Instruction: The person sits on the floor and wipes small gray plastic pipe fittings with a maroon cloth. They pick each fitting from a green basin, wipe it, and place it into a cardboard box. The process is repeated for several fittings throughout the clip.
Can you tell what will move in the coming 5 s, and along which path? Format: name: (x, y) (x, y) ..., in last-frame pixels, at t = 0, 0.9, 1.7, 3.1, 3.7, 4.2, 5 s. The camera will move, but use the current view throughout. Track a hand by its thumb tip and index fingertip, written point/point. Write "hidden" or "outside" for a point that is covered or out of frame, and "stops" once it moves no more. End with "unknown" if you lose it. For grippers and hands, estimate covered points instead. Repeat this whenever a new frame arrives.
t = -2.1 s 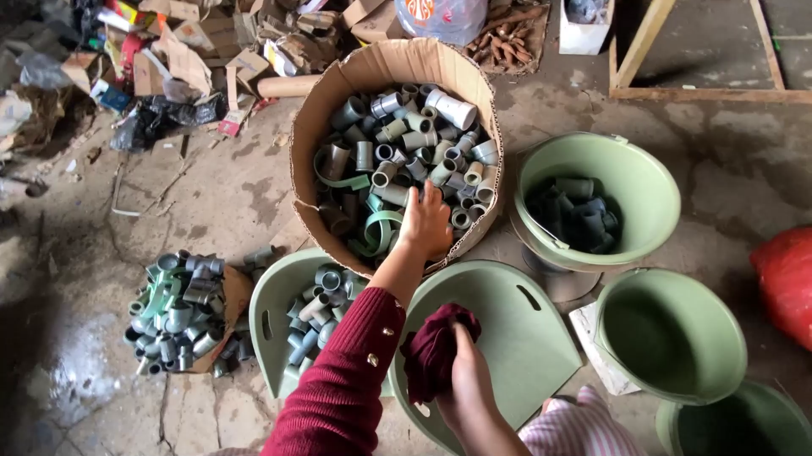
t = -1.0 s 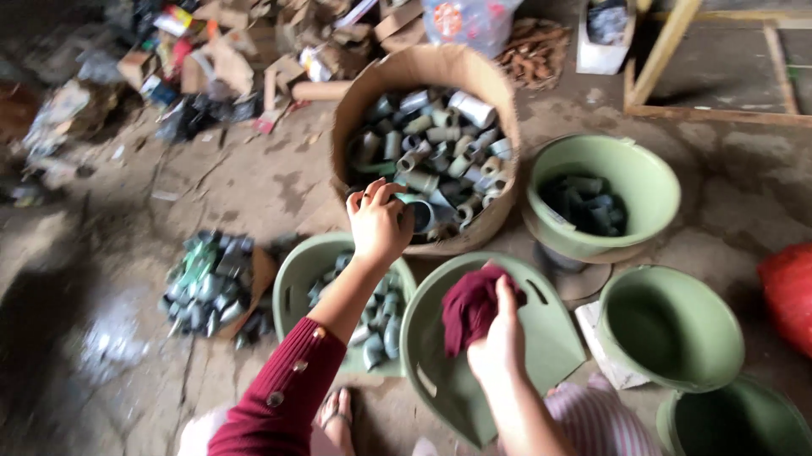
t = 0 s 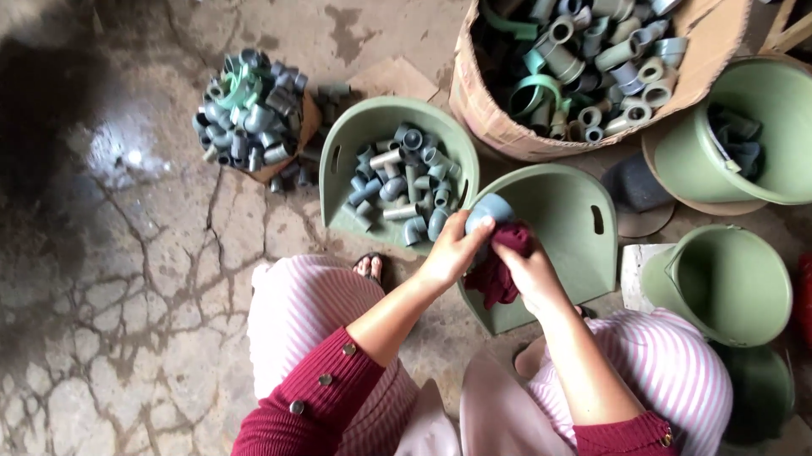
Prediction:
maroon cloth: (500, 263) (524, 243) (517, 240) (537, 246) (510, 250) (529, 244) (532, 245)
blue-gray elbow pipe fitting: (487, 218) (490, 250) (501, 216) (499, 251) (488, 246) (508, 266) (501, 251)
left hand: (495, 222)/(483, 222) (490, 218)/(492, 233) (505, 229)/(491, 196) (475, 214)/(509, 230) (493, 250)/(506, 189) (490, 211)/(508, 184) (511, 253)/(513, 191)
right hand: (486, 237)/(495, 225) (504, 241)/(499, 202) (518, 224)/(532, 213) (537, 226)/(500, 199) (503, 245)/(516, 201) (554, 240)/(531, 207) (525, 228)/(546, 202)

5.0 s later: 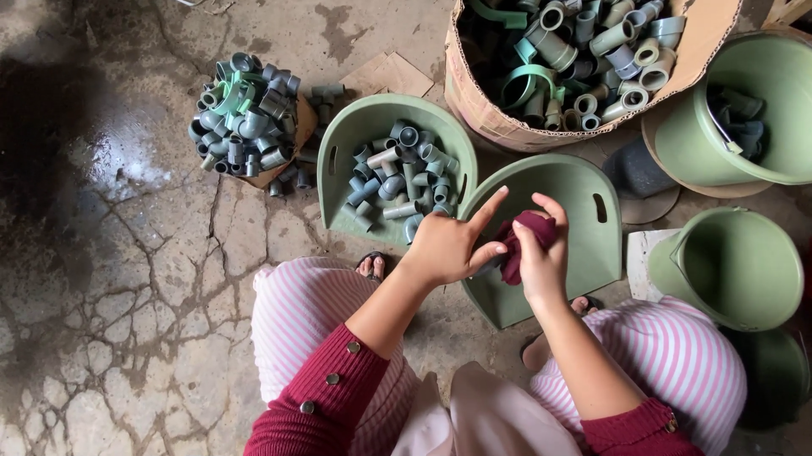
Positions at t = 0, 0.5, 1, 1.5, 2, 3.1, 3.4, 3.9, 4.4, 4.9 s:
maroon cloth: (528, 241) (523, 272) (581, 225) (523, 248) (581, 238) (549, 220) (520, 228) (496, 253) (557, 239) (554, 260)
blue-gray elbow pipe fitting: (496, 248) (482, 279) (540, 236) (487, 256) (484, 237) (483, 211) (470, 208) (474, 215) (502, 246) (504, 228)
left hand: (505, 250)/(505, 187) (480, 211)/(494, 211) (544, 281)/(530, 217) (486, 221)/(499, 261) (465, 209)/(487, 238) (493, 231)/(485, 204) (476, 215)/(478, 216) (483, 212)/(476, 199) (464, 243)/(501, 186) (498, 260)/(492, 199)
right hand: (520, 224)/(540, 196) (495, 262)/(534, 230) (562, 200)/(576, 207) (510, 243)/(531, 235) (578, 254)/(590, 214) (576, 218)/(565, 201) (509, 247)/(523, 219) (488, 262)/(500, 241) (543, 233)/(533, 230) (528, 250)/(553, 245)

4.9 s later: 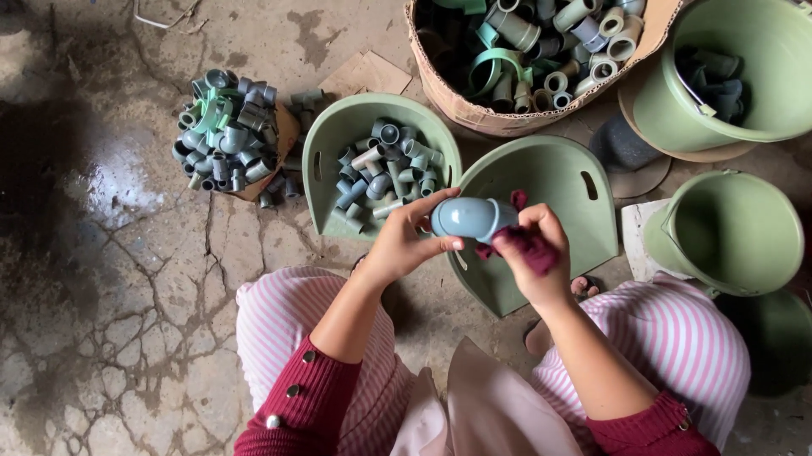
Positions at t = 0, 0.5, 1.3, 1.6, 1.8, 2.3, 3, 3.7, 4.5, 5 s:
maroon cloth: (527, 244) (559, 224) (503, 216) (502, 255) (505, 250) (470, 243) (490, 219) (513, 209) (471, 249) (511, 219)
blue-gray elbow pipe fitting: (472, 218) (457, 210) (478, 253) (479, 210) (471, 198) (471, 207) (468, 245) (482, 241) (476, 203) (473, 247)
left hand: (468, 250)/(457, 190) (461, 240)/(438, 190) (473, 283)/(478, 223) (470, 253)/(455, 197) (475, 240)/(446, 197) (454, 202)/(462, 214) (468, 221)/(474, 240) (489, 275)/(474, 197) (480, 252)/(464, 209) (474, 272)/(472, 218)
right hand: (499, 237)/(524, 229) (592, 182)/(561, 193) (500, 202)/(477, 227) (504, 215)/(477, 244) (505, 214)/(474, 246) (463, 249)/(462, 206) (480, 218)/(488, 210) (497, 196)/(489, 201) (455, 244)/(461, 205) (488, 203)/(483, 225)

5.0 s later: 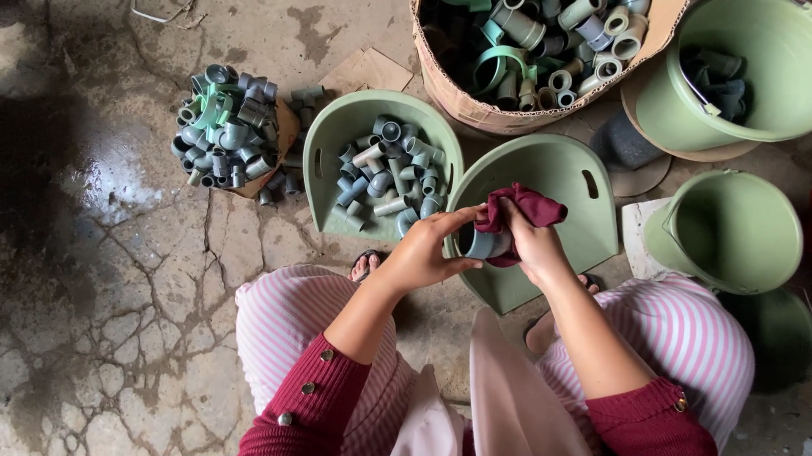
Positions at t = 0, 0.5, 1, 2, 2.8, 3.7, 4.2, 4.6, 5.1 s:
maroon cloth: (521, 213) (545, 214) (511, 208) (494, 241) (490, 259) (524, 222) (496, 228) (498, 249) (507, 253)
blue-gray elbow pipe fitting: (483, 241) (488, 216) (455, 204) (474, 247) (479, 223) (472, 194) (463, 218) (466, 259) (463, 264)
left hand: (484, 265)/(484, 211) (487, 233)/(481, 195) (443, 197)/(456, 184) (456, 216)/(471, 194) (458, 196)/(461, 191) (469, 212)/(456, 189) (480, 238)/(454, 203) (468, 268)/(467, 224) (453, 269)/(464, 228)
right hand: (499, 197)/(493, 218) (542, 193)/(527, 207) (481, 233)/(541, 176) (459, 260)/(458, 226) (480, 214)/(485, 220) (497, 206)/(513, 198) (466, 238)/(478, 193) (472, 265)/(484, 239) (479, 255)/(478, 242)

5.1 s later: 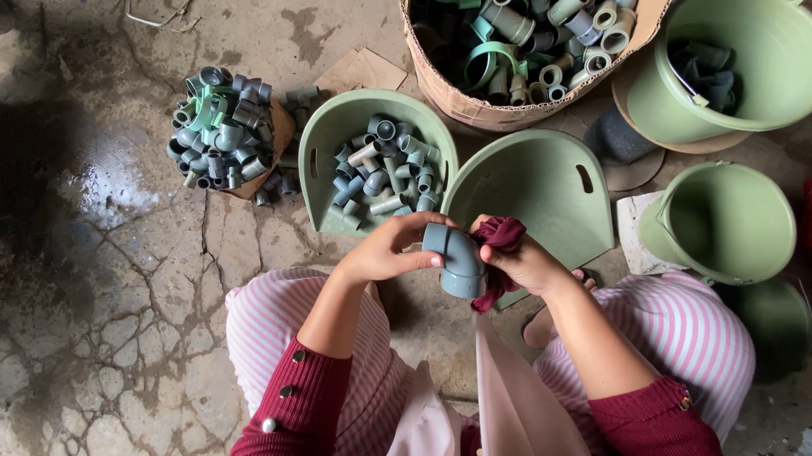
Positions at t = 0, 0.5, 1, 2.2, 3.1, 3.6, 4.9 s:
maroon cloth: (499, 247) (516, 223) (471, 235) (536, 191) (580, 186) (585, 174) (505, 203)
blue-gray elbow pipe fitting: (455, 258) (464, 200) (418, 182) (415, 138) stops
gray-green straight pipe fitting: (507, 22) (507, 22) (507, 22) (507, 22) (509, 94) (509, 146) (467, 216)
left hand: (444, 263)/(454, 222) (445, 196)/(442, 199) (404, 179)/(410, 194) (531, 102)/(541, 90) (532, 47)/(541, 20) (511, 138)/(514, 151) (447, 205)/(471, 187)
right hand: (471, 249)/(470, 237) (530, 187)/(515, 199) (478, 195)/(468, 212) (581, 154)/(546, 166) (625, 150)/(584, 160) (619, 163)/(588, 147) (472, 193)/(480, 203)

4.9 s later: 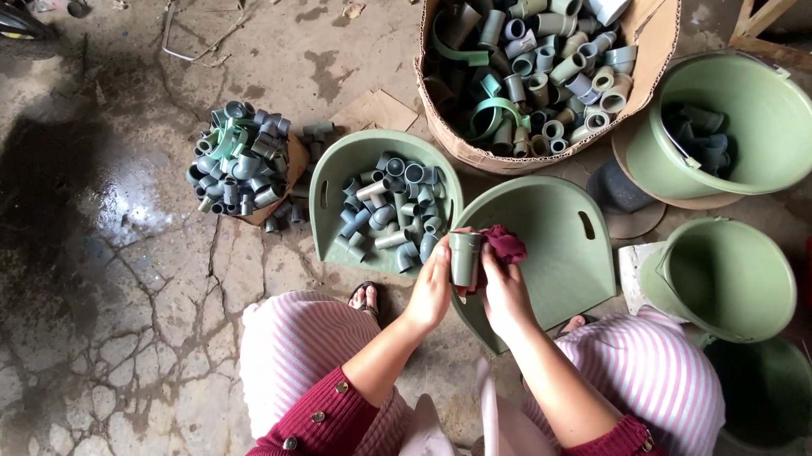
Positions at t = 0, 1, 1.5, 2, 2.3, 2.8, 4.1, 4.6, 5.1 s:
maroon cloth: (501, 247) (489, 245) (483, 248) (490, 265) (484, 267) (483, 299) (482, 264) (473, 262) (485, 265)
gray-green straight pipe fitting: (464, 257) (461, 241) (461, 243) (470, 258) (460, 248) (455, 285) (477, 247) (461, 253) (472, 262)
left hand: (446, 246)/(470, 230) (462, 250)/(457, 214) (452, 248)/(460, 256) (476, 273)/(480, 242) (469, 262)/(473, 235) (457, 240)/(468, 274) (456, 253)/(466, 240) (441, 249)/(449, 224) (464, 247)/(456, 253)
right hand: (470, 236)/(478, 245) (469, 247)/(486, 229) (486, 250)/(495, 232) (497, 242)/(489, 244) (490, 247)/(482, 258) (486, 295)/(477, 268) (465, 258)/(477, 236) (464, 244)/(460, 247) (485, 226)/(475, 231)

